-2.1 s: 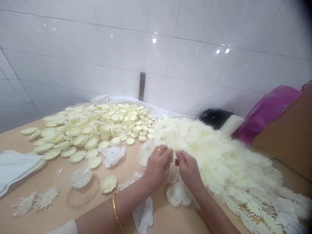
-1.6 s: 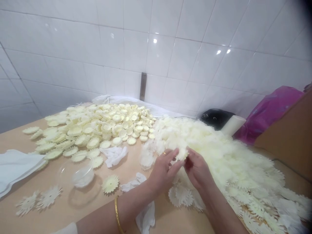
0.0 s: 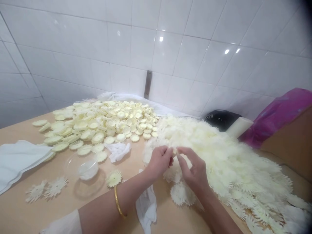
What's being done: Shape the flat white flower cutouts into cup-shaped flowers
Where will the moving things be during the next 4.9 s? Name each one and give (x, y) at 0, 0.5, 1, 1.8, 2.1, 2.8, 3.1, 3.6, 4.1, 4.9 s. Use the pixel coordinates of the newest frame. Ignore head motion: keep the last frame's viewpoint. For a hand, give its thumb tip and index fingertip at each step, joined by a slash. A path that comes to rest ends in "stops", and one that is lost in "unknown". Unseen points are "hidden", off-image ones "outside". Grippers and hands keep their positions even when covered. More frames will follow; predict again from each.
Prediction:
small stack of white flower cutouts: (175, 153) (179, 157) (177, 158) (178, 152) (178, 154) (182, 155) (185, 158) (186, 158) (181, 157) (177, 154)
left hand: (175, 148)/(172, 159) (177, 153)/(171, 163) (178, 150)/(175, 160) (176, 148)/(174, 160) (177, 153)/(179, 146) (181, 159)/(185, 151) (182, 161)/(186, 156) (182, 163)/(186, 156) (180, 161)/(179, 160) (179, 153)/(175, 156)
right hand: (180, 156)/(176, 148) (184, 154)/(174, 163) (178, 159)/(183, 168) (182, 150)/(183, 163) (182, 153)/(183, 162) (186, 148)/(190, 160) (187, 148)/(185, 152) (188, 149)/(185, 145) (186, 147)/(180, 152) (181, 155)/(176, 144)

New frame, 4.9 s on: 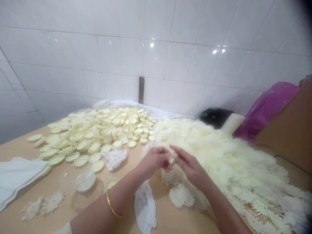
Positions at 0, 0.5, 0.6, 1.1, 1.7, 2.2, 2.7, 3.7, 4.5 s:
left hand: (173, 155)/(171, 158) (173, 160)/(172, 161) (170, 158)/(170, 159) (171, 157)/(169, 152) (174, 161)/(173, 161) (174, 157)/(169, 157) (172, 157)/(169, 155) (169, 153)/(165, 154) (168, 150)/(165, 162)
right hand: (176, 157)/(171, 146) (178, 156)/(178, 162) (177, 155)/(176, 151) (175, 158)/(177, 164) (175, 159)/(178, 167) (176, 156)/(174, 160) (175, 155)/(174, 152) (181, 158)/(175, 160) (177, 154)/(175, 156)

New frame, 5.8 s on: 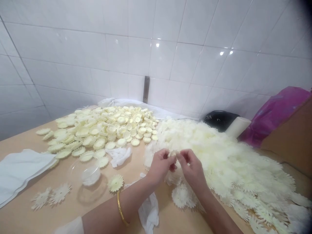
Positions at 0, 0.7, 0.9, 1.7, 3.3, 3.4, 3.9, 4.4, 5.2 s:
small stack of white flower cutouts: (174, 155) (181, 159) (176, 160) (175, 163) (165, 152) (167, 151) (177, 163) (167, 162) (168, 157)
left hand: (178, 157)/(173, 161) (181, 155)/(181, 164) (177, 154)/(174, 163) (180, 155)/(178, 159) (169, 149)/(165, 159) (170, 149)/(164, 159) (179, 161)/(179, 167) (171, 158)/(168, 157) (164, 146)/(170, 152)
right hand: (179, 154)/(180, 160) (185, 153)/(185, 163) (181, 154)/(180, 157) (180, 160)/(176, 164) (184, 155)/(183, 163) (185, 156)/(183, 165) (188, 167)/(187, 177) (79, 180)/(79, 175) (71, 196)/(86, 188)

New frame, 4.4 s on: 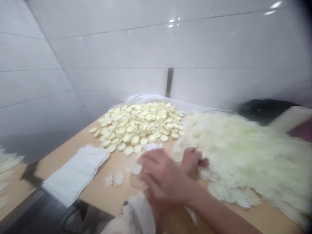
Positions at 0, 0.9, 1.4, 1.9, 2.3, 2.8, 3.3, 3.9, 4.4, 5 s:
small stack of white flower cutouts: (200, 158) (200, 153) (199, 150) (197, 148) (195, 147) (194, 147) (192, 149) (194, 148) (209, 146) (204, 148)
left hand: (204, 154)/(200, 153) (196, 142)/(202, 148) (188, 139)/(198, 143) unknown
right hand: (142, 174)/(139, 170) (130, 181)/(137, 176) (202, 138)/(196, 146) (145, 166)/(142, 165) (128, 181)/(134, 178) (129, 181)/(135, 179) (193, 139)/(192, 145) (200, 140)/(198, 146) (219, 134)/(213, 139) (207, 143)/(206, 144)

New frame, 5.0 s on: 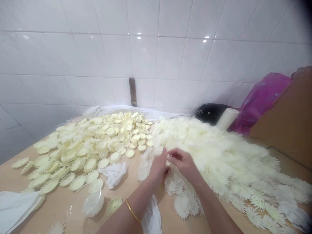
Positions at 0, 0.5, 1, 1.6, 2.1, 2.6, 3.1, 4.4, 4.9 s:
small stack of white flower cutouts: (168, 161) (174, 155) (179, 163) (173, 163) (171, 160) (167, 159) (171, 156) (171, 158) (170, 154)
left hand: (166, 150)/(169, 161) (180, 159)/(175, 162) (186, 171)/(178, 172) (178, 160)/(177, 159) (176, 160)/(175, 159) (171, 150)/(167, 158) (173, 158)/(168, 156) (177, 158)/(175, 159) (173, 154)/(174, 160)
right hand: (168, 156)/(168, 157) (180, 148)/(182, 153) (192, 142)/(192, 149) (197, 141)/(195, 148) (189, 142)/(190, 150) (170, 158)/(173, 154) (175, 150)/(176, 155) (175, 150)/(177, 157) (168, 153)/(169, 161)

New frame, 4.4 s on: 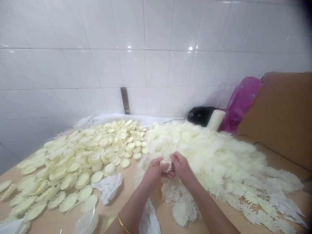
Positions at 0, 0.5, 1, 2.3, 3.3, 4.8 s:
small stack of white flower cutouts: (166, 164) (165, 160) (167, 171) (167, 175) (164, 175) (166, 172)
left hand: (172, 163)/(171, 165) (168, 160)/(169, 166) (172, 168)/(173, 169) (163, 166)/(173, 170) (166, 172)/(160, 172) (171, 169)/(170, 175)
right hand: (170, 155)/(173, 162) (163, 159)/(164, 167) (182, 147)/(181, 152) (170, 173)/(171, 177) (165, 178)/(166, 173) (184, 158)/(186, 164)

